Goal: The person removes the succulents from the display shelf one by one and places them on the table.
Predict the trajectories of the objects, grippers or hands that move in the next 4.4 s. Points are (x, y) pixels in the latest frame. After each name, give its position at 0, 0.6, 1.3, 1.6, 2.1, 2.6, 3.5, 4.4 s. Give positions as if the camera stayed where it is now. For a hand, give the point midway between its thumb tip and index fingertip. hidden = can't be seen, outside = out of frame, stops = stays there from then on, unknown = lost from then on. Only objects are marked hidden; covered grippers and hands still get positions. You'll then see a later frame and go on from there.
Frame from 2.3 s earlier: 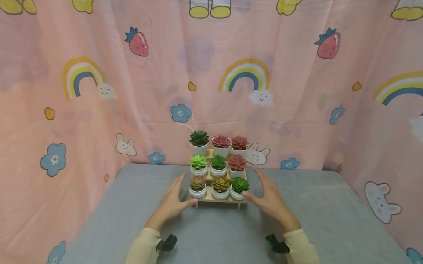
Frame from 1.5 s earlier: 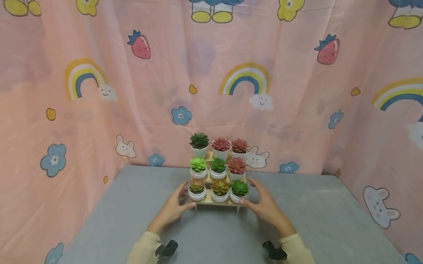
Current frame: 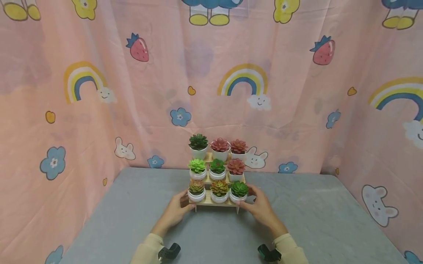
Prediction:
green succulent in round white pot: (239, 192) (247, 188) (265, 181) (269, 183) (275, 190) (275, 193) stops
right hand: (245, 191) (254, 187) (271, 182) (275, 183) (282, 190) (283, 193) (282, 188) (275, 178)

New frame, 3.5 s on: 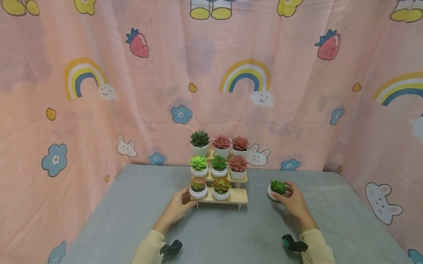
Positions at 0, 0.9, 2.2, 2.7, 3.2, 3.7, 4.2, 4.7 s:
right hand: (284, 185) (277, 176) (240, 188) (232, 188) (229, 190) (229, 191) (230, 191) (235, 189)

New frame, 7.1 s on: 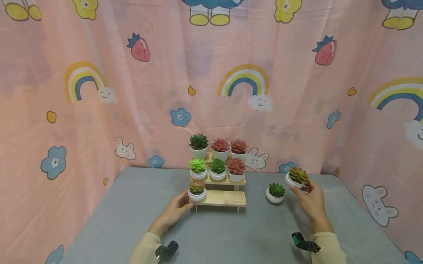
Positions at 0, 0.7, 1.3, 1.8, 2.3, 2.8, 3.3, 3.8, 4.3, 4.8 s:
yellow-orange succulent in round white pot: (297, 178) (297, 190) stops
right hand: (301, 180) (304, 192) (304, 195) (310, 188) (312, 177) (296, 175) (273, 175) (238, 186) (219, 187) (209, 189)

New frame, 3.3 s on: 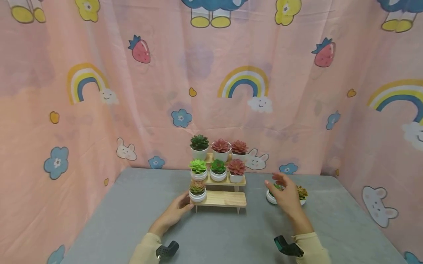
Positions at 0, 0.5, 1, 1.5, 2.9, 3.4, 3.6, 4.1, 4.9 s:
pink-green succulent in round white pot: (198, 191) (198, 191) (198, 191) (198, 191) (197, 191) (201, 194) (206, 195) (218, 195) (252, 182)
right hand: (274, 176) (239, 187) (219, 188) (209, 190) (205, 191) (208, 193) (213, 194) (224, 194) (259, 182)

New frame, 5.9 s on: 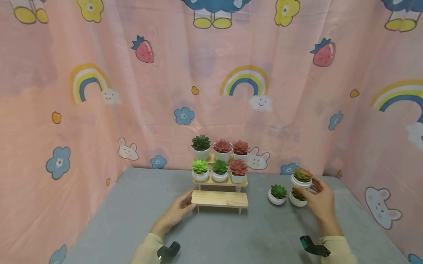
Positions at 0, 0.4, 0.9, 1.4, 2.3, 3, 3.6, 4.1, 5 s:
pink-green succulent in round white pot: (302, 178) (313, 181) (323, 187) (320, 197) stops
right hand: (309, 179) (321, 181) (330, 187) (329, 198) (330, 199) (334, 185) (319, 177) (295, 178) (261, 178)

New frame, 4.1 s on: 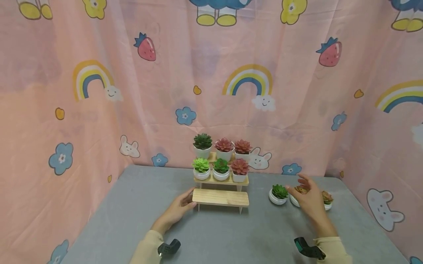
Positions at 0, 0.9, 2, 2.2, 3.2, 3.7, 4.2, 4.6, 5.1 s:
red succulent in square white pot: (240, 169) (240, 169) (240, 170) (240, 171) (251, 181) (266, 188) (276, 193) (284, 198) (289, 206)
right hand: (297, 178) (262, 178) (247, 171) (246, 172) (256, 180) (271, 187) (282, 191) (289, 197) (294, 206)

